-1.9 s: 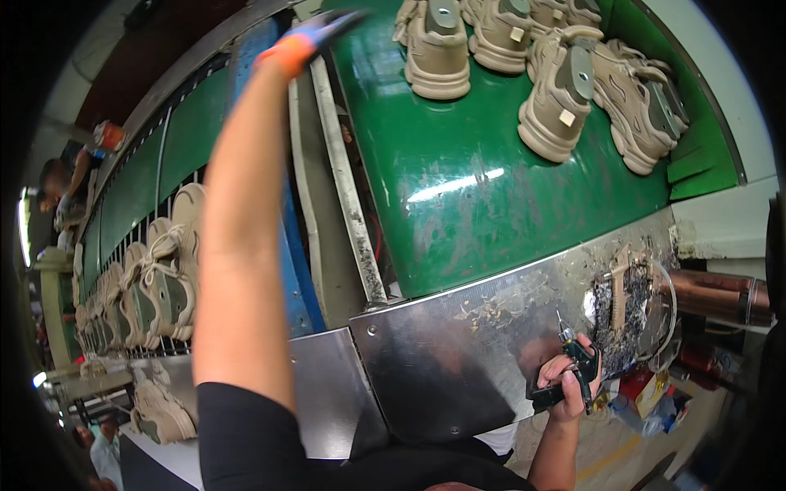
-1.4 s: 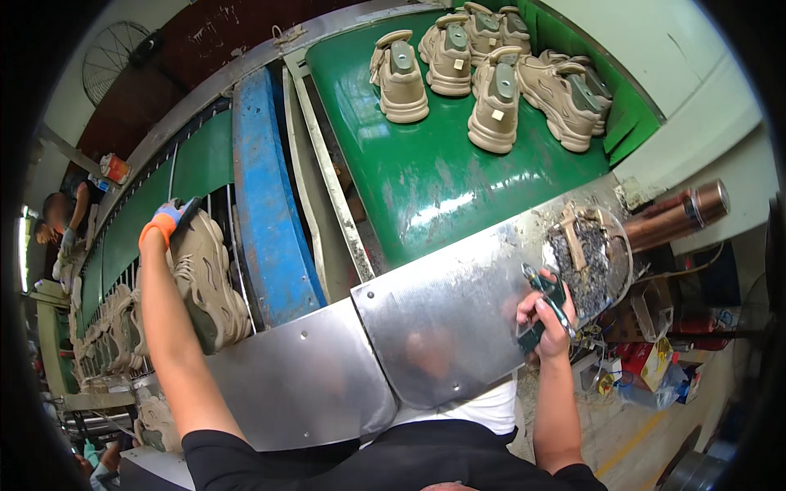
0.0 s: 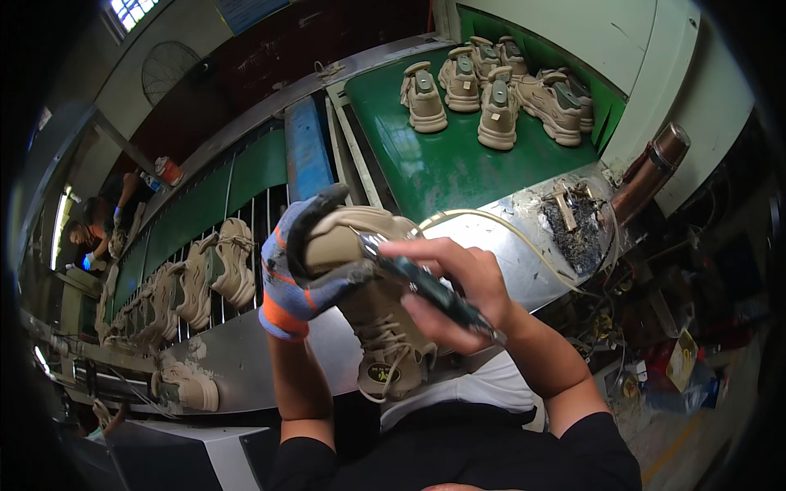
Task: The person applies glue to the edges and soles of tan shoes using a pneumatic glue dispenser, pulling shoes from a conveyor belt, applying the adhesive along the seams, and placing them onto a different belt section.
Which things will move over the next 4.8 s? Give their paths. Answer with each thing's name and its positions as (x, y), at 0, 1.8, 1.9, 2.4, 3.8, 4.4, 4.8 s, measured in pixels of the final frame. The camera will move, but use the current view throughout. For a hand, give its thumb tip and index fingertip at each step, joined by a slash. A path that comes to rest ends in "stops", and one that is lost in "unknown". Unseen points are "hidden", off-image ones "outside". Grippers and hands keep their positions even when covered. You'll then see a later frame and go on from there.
dark green pneumatic glue gun: (430, 288) (411, 338) (411, 336) (473, 341) (554, 262) (558, 266) (568, 268)
tan sneaker: (375, 295) (344, 330) (344, 323) (365, 317) (380, 311) (484, 118) (490, 133)
left hand: (365, 269)/(330, 190) (319, 394)/(347, 390) (333, 380)/(367, 379) (386, 347)/(430, 362) (348, 379)/(319, 349) (511, 122)/(499, 104) (256, 184)/(239, 175)
right hand: (416, 297)/(393, 239) (400, 342)/(395, 317) (397, 339)/(392, 318) (459, 353)/(446, 331) (547, 262)/(544, 240) (552, 262)/(556, 243) (562, 264)/(567, 244)

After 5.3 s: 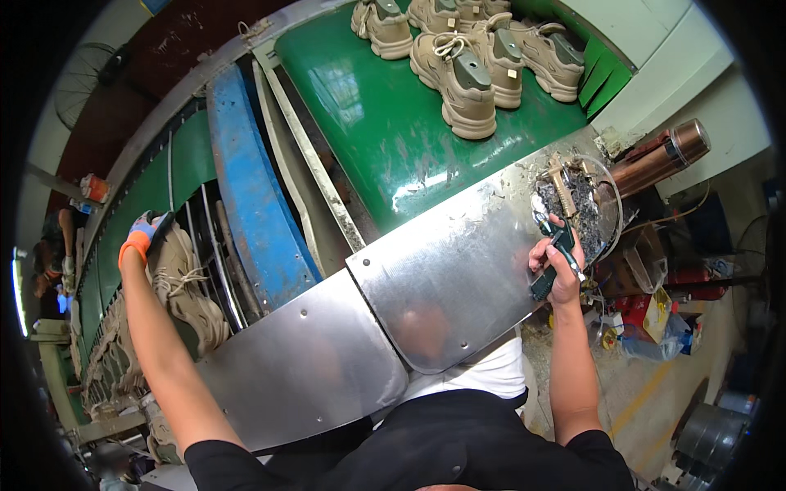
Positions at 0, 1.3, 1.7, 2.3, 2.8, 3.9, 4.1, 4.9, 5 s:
dark green pneumatic glue gun: (558, 249) (471, 412) (431, 339) (434, 348) (396, 350) (466, 373) (490, 368) (489, 379) (494, 355)
tan sneaker: (187, 288) (381, 426) (344, 387) (299, 351) (290, 365) (355, 342) (363, 339) (381, 338) (379, 339)
left hand: (169, 215)/(156, 215) (372, 402)/(282, 308) (268, 327)/(210, 230) (171, 336)/(177, 292) (251, 426)/(263, 407) (372, 403)/(415, 391) (400, 391)/(445, 386) (449, 328)/(492, 342) (457, 356)/(473, 345)
right hand: (551, 247)/(550, 218) (447, 421)/(421, 396) (418, 355)/(399, 319) (428, 364)/(403, 338) (386, 361)/(375, 329) (455, 386)/(441, 358) (476, 383)/(460, 354) (473, 382)/(478, 347) (481, 371)/(475, 333)

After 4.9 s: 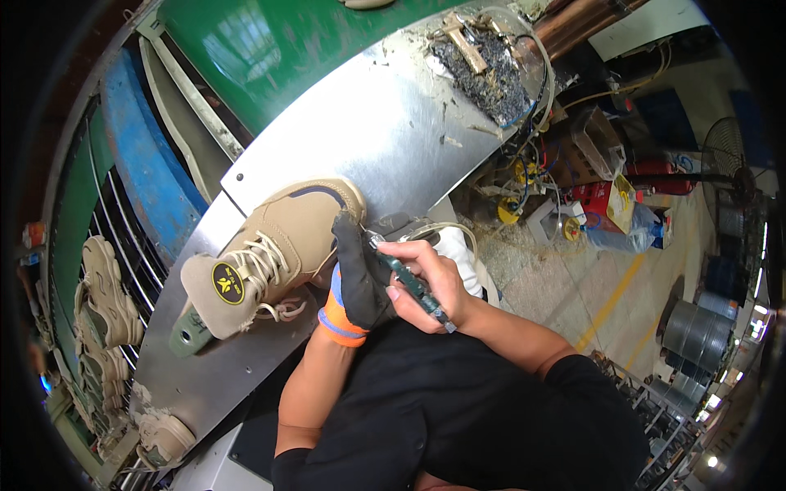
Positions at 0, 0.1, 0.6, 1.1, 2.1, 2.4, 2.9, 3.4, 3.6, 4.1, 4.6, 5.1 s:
dark green pneumatic glue gun: (411, 282) (411, 249) (502, 114) (500, 114) (507, 106) (498, 111) (491, 108) (500, 108) (467, 162) (219, 314) (321, 260) (335, 267)
tan sneaker: (273, 255) (271, 257) (278, 260) (296, 44) outside stops
tan sneaker: (111, 292) (111, 292) (111, 292) (111, 292) (124, 278) (126, 272) (238, 274) (194, 320) (207, 300) (205, 283) (184, 252) (190, 282)
left hand: (341, 223)/(407, 234) (358, 258)/(384, 243) (288, 380)/(238, 335) (308, 9)/outside (96, 275)/(89, 273) (121, 318)/(108, 315) (306, 291)/(313, 223) (157, 404)/(60, 351) (155, 360)/(66, 276) (146, 309)/(58, 229) (83, 275)/(68, 207) (103, 283)/(94, 236)
right hand: (393, 289)/(386, 242) (396, 273)/(381, 225) (490, 101)/(489, 77) (487, 111)/(486, 83) (497, 100)/(504, 76) (489, 103)/(493, 77) (480, 104)/(480, 77) (484, 100)/(493, 78) (457, 154)/(451, 127) (221, 335)/(116, 270) (309, 274)/(277, 237) (326, 286)/(296, 255)

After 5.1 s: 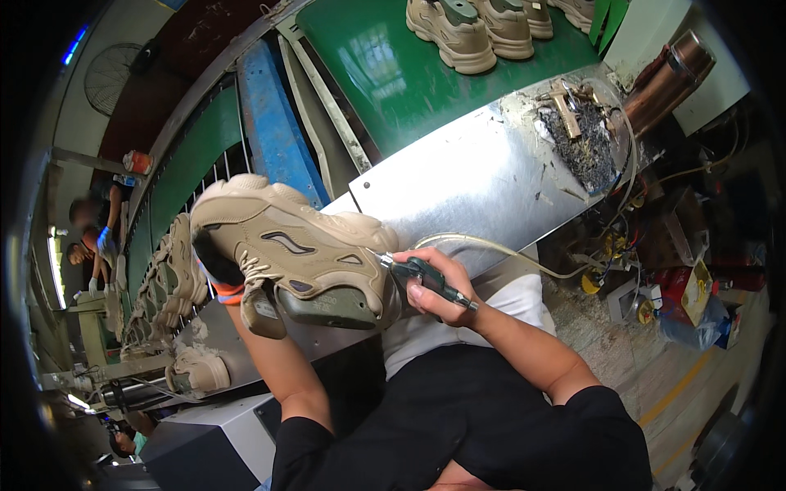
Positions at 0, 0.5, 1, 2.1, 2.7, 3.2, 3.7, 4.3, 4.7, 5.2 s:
dark green pneumatic glue gun: (427, 277) (385, 278) (379, 284) (458, 291) (547, 199) (578, 182) (576, 194) (582, 192) (587, 178) (583, 177)
tan sneaker: (295, 255) (292, 287) (315, 289) (336, 264) (332, 265) (363, 226) (388, 26) outside stops
left hand: (223, 223)/(223, 186) (243, 341)/(256, 321) (312, 360)/(347, 348) (378, 258)/(448, 261) (248, 320)/(226, 282) (358, 292)/(309, 259) (390, 14)/(369, 0) (393, 34)/(376, 26) (286, 244)/(247, 227) (197, 362)/(198, 387)
right hand: (415, 290)/(398, 259) (372, 286)/(367, 255) (365, 296)/(356, 268) (440, 300)/(437, 262) (539, 192)/(534, 165) (569, 170)/(570, 150) (567, 196)/(573, 167) (574, 186)/(583, 166) (580, 173)/(583, 144) (575, 171)/(577, 141)

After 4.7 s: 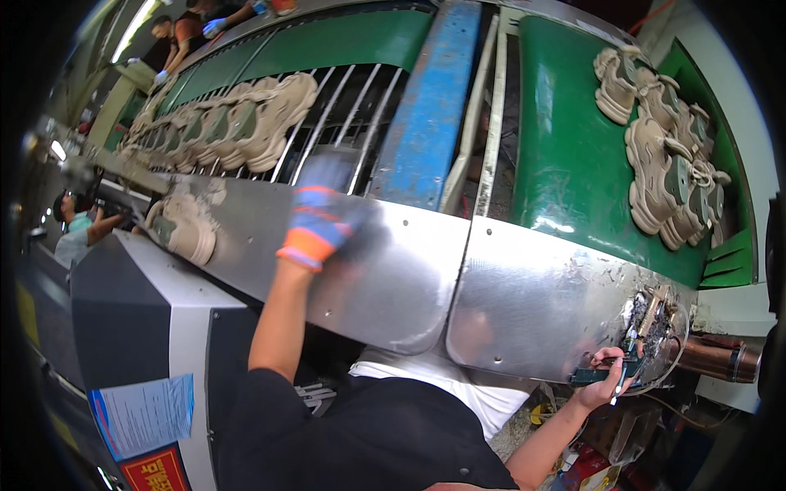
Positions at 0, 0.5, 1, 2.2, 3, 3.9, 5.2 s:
dark green pneumatic glue gun: (620, 366) (619, 363) (619, 363) (560, 393) (499, 324) (456, 299) (496, 376)
tan sneaker: (182, 228) (187, 227) (363, 233) (477, 284) (449, 211) (351, 235) (404, 270)
left hand: (367, 209)/(344, 162) (185, 219)/(168, 239) (268, 225)/(266, 209) (512, 308)/(565, 166) (443, 77)/(463, 58) (263, 243)/(287, 233) (422, 326)/(458, 353)
right hand: (620, 361)/(638, 340) (619, 357)/(637, 336) (621, 357)/(639, 339) (532, 387)/(577, 343) (481, 324)/(492, 290) (441, 299)/(452, 268) (475, 379)/(480, 349)

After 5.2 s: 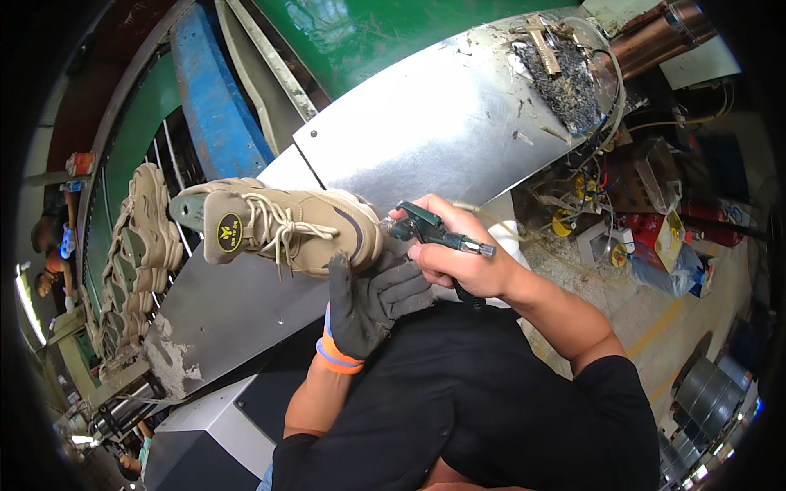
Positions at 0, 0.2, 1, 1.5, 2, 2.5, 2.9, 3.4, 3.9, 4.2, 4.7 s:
dark green pneumatic glue gun: (436, 233) (440, 229) (511, 171) (567, 132) (551, 126) (563, 130) (560, 130) (561, 129) (553, 120) (559, 122) (467, 228)
tan sneaker: (282, 227) (286, 222) (278, 208) (313, 227) (390, 2) outside stops
tan sneaker: (150, 221) (150, 221) (150, 221) (150, 221) (150, 221) (150, 221) (161, 216) (216, 210) (262, 229) (226, 278) (234, 284)
left hand: (331, 254)/(399, 244) (337, 228)/(415, 221) (266, 326)/(253, 247) (303, 326)/(256, 290) outside (389, 1)/outside (148, 206)/(134, 201) (219, 252)/(206, 250) (336, 239)/(346, 181) (230, 276)/(129, 222) (215, 255)/(144, 161)
right hand: (415, 254)/(397, 223) (419, 248)/(408, 214) (495, 169)/(486, 135) (559, 118)/(561, 97) (540, 119)/(545, 95) (555, 118)/(562, 96) (556, 110)/(563, 89) (554, 113)/(559, 90) (549, 109)/(554, 85) (551, 108)/(561, 88) (458, 245)/(442, 186)

